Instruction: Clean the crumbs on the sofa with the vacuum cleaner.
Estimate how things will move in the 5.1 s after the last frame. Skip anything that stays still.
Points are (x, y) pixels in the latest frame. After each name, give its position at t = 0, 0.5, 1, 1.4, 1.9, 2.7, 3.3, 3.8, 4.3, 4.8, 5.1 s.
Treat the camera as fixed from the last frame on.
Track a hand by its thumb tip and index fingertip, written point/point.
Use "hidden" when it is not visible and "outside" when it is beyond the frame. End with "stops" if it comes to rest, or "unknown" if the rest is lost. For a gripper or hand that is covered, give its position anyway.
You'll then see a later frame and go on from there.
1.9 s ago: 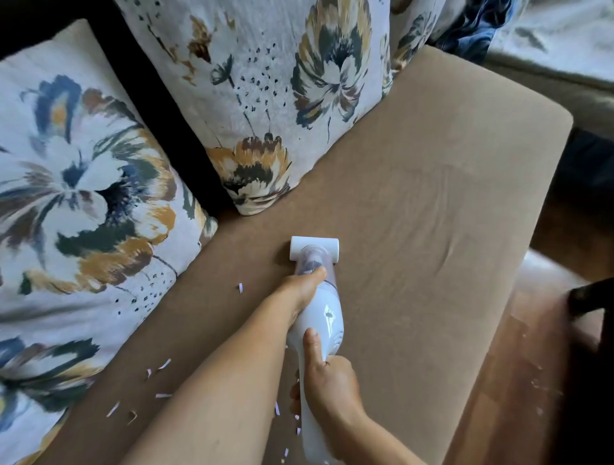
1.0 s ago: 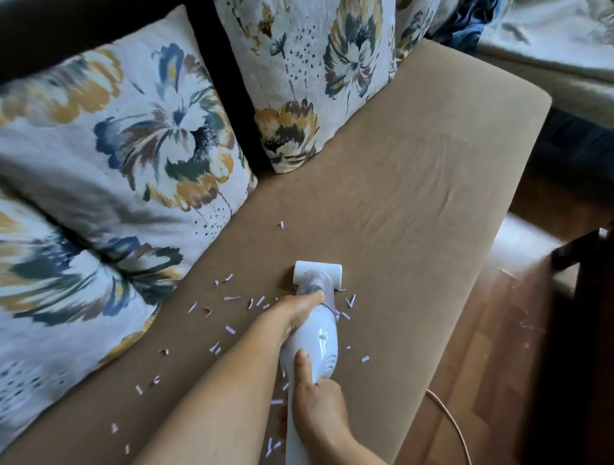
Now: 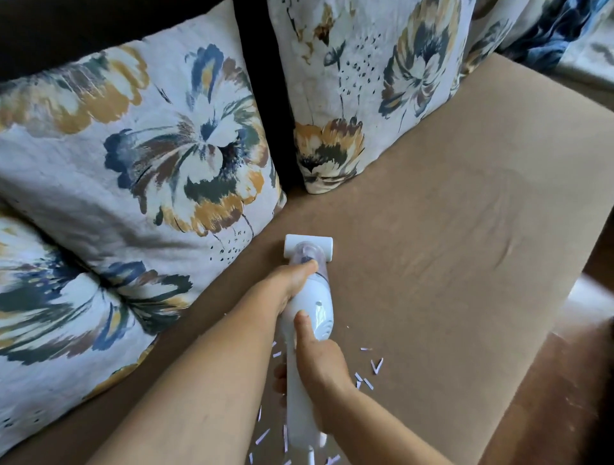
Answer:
white handheld vacuum cleaner: (309, 312) (306, 339) outside outside (375, 464) outside outside (224, 412) outside outside outside
left hand: (316, 261)/(304, 279) (314, 281)/(299, 304) (297, 400)/(276, 407) (354, 415)/(319, 407) (396, 394)/(363, 398) outside outside/(219, 457) (234, 345)/(225, 360) (269, 410)/(250, 414) outside outside
right hand: (300, 314)/(282, 362) (298, 342)/(278, 397) outside outside outside outside outside (211, 430)/outside outside outside outside

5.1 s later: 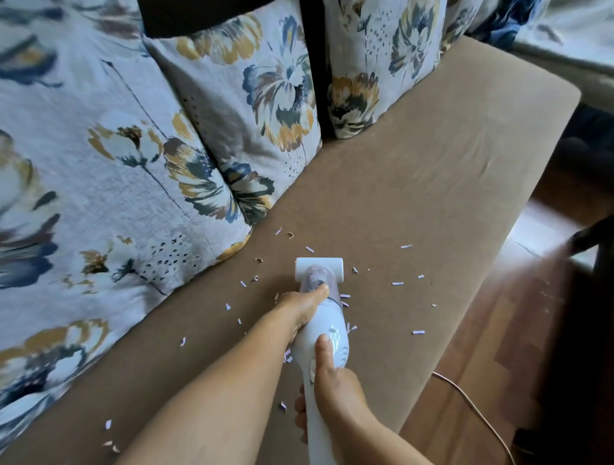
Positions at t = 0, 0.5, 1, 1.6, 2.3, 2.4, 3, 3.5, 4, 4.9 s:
white handheld vacuum cleaner: (321, 334) (299, 261) (305, 262) (320, 358) (373, 337) (385, 322) (427, 283) (423, 343) (369, 409) (363, 316)
left hand: (324, 286)/(304, 303) (296, 223)/(279, 245) (302, 225)/(287, 248) (321, 308)/(298, 323) (384, 285)/(351, 300) (397, 273)/(363, 286) (440, 245)/(407, 262) (446, 304)/(409, 308) (401, 364)/(366, 360) (376, 272)/(351, 291)
right hand: (324, 333)/(297, 389) (299, 255)/(285, 300) (305, 257)/(297, 296) (321, 361)/(298, 420) (379, 344)/(344, 390) (393, 325)/(360, 369) (434, 279)/(406, 313) (431, 340)/(392, 366) (377, 421)/(336, 449) (365, 314)/(337, 351)

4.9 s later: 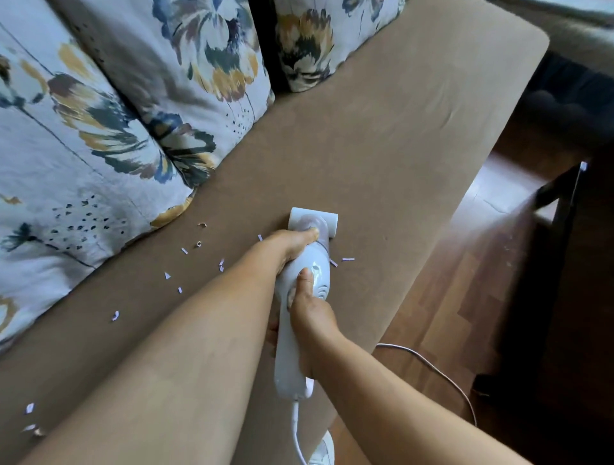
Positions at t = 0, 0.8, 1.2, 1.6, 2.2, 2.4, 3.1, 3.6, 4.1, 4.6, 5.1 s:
white handheld vacuum cleaner: (305, 274) (320, 318) (272, 352) (223, 380) (232, 301) (249, 280) (266, 306) (225, 392) (224, 346) (265, 264) (242, 269)
left hand: (320, 227)/(298, 251) (339, 272)/(308, 279) (298, 296)/(273, 307) (253, 314)/(234, 331) (243, 243)/(227, 271) (254, 227)/(241, 256) (285, 264)/(257, 270) (253, 342)/(228, 332) (250, 298)/(224, 289) (282, 227)/(257, 234) (256, 231)/(238, 238)
right hand: (301, 269)/(272, 312) (317, 316)/(277, 356) (266, 351)/(223, 397) (207, 385)/(159, 445) (221, 302)/(191, 363) (242, 277)/(221, 329) (262, 304)/(237, 358) (216, 396)/outside (209, 349)/(169, 411) (260, 260)/(233, 306) (231, 262)/(204, 321)

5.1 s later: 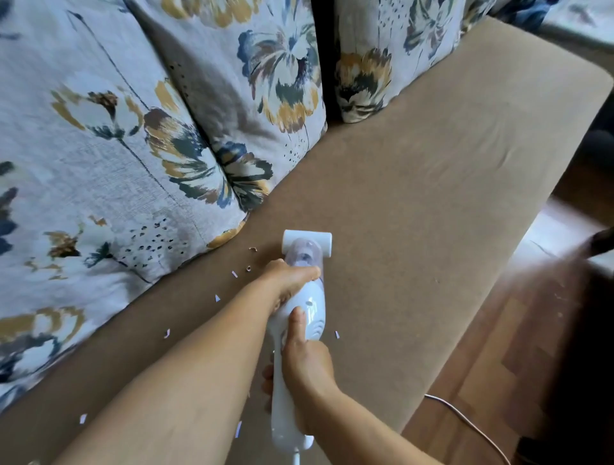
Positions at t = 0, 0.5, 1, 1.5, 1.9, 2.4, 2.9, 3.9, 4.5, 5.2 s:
white handheld vacuum cleaner: (300, 308) (237, 314) (235, 370) outside outside (302, 440) outside outside (189, 394) outside
left hand: (316, 269)/(294, 271) (252, 274)/(238, 285) (252, 324)/(234, 327) (252, 414)/(228, 397) (254, 432)/(227, 407) (335, 387)/(302, 371) (308, 422)/(277, 394) (176, 411)/(160, 401) (211, 342)/(194, 345) outside
right hand: (295, 302)/(263, 360) (234, 312)/(211, 371) (223, 376)/(194, 441) outside outside (303, 452)/outside outside outside (176, 399)/outside outside

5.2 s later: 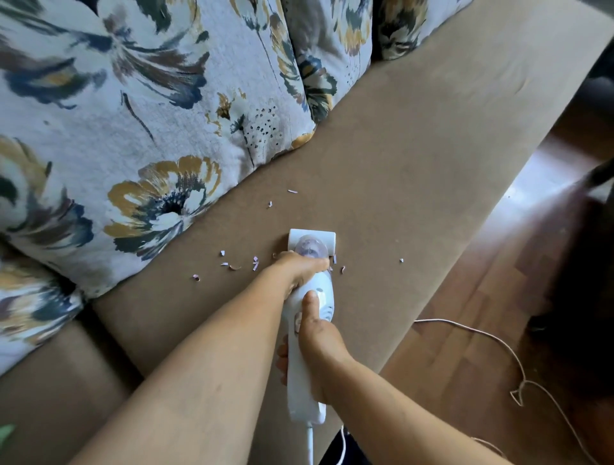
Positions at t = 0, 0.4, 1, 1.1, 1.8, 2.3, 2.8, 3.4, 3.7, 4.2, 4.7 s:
white handheld vacuum cleaner: (311, 296) (302, 332) (292, 240) (293, 227) (285, 228) (276, 297) (271, 338) (305, 226) (310, 229) (322, 302) (339, 340)
left hand: (328, 260)/(295, 262) (320, 289)/(292, 292) (303, 202)/(276, 210) (303, 190)/(275, 201) (291, 192)/(271, 204) (285, 258)/(261, 266) (282, 290)/(259, 293) (308, 193)/(288, 206) (314, 199)/(291, 211) (328, 263)/(302, 271) (353, 294)/(321, 294)
right hand: (308, 292)/(279, 338) (298, 332)/(265, 389) (291, 234)/(270, 282) (293, 220)/(275, 265) (283, 222)/(268, 266) (272, 294)/(254, 344) (265, 342)/(239, 409) (304, 220)/(291, 263) (308, 225)/(298, 267) (323, 302)/(304, 352) (338, 342)/(306, 396)

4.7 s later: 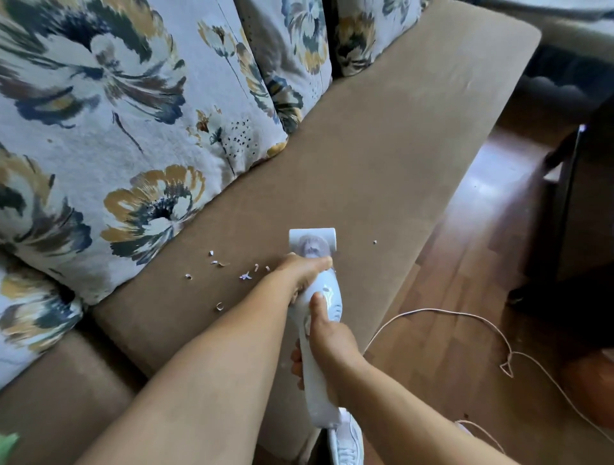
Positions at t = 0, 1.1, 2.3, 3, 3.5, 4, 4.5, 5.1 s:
white handheld vacuum cleaner: (319, 297) (322, 300) (227, 324) (232, 284) (282, 307) (289, 379) (315, 311) (310, 309)
left hand: (327, 258)/(302, 266) (354, 275)/(321, 270) (253, 279)/(237, 281) (228, 248)/(219, 268) (276, 269)/(263, 286) (289, 327)/(263, 336) (320, 269)/(288, 272) (322, 270)/(293, 275)
right hand: (316, 293)/(293, 343) (327, 289)/(294, 317) (220, 323)/(184, 378) (222, 277)/(223, 324) (276, 300)/(278, 355) (281, 375)/(269, 444) (312, 305)/(296, 362) (308, 300)/(284, 349)

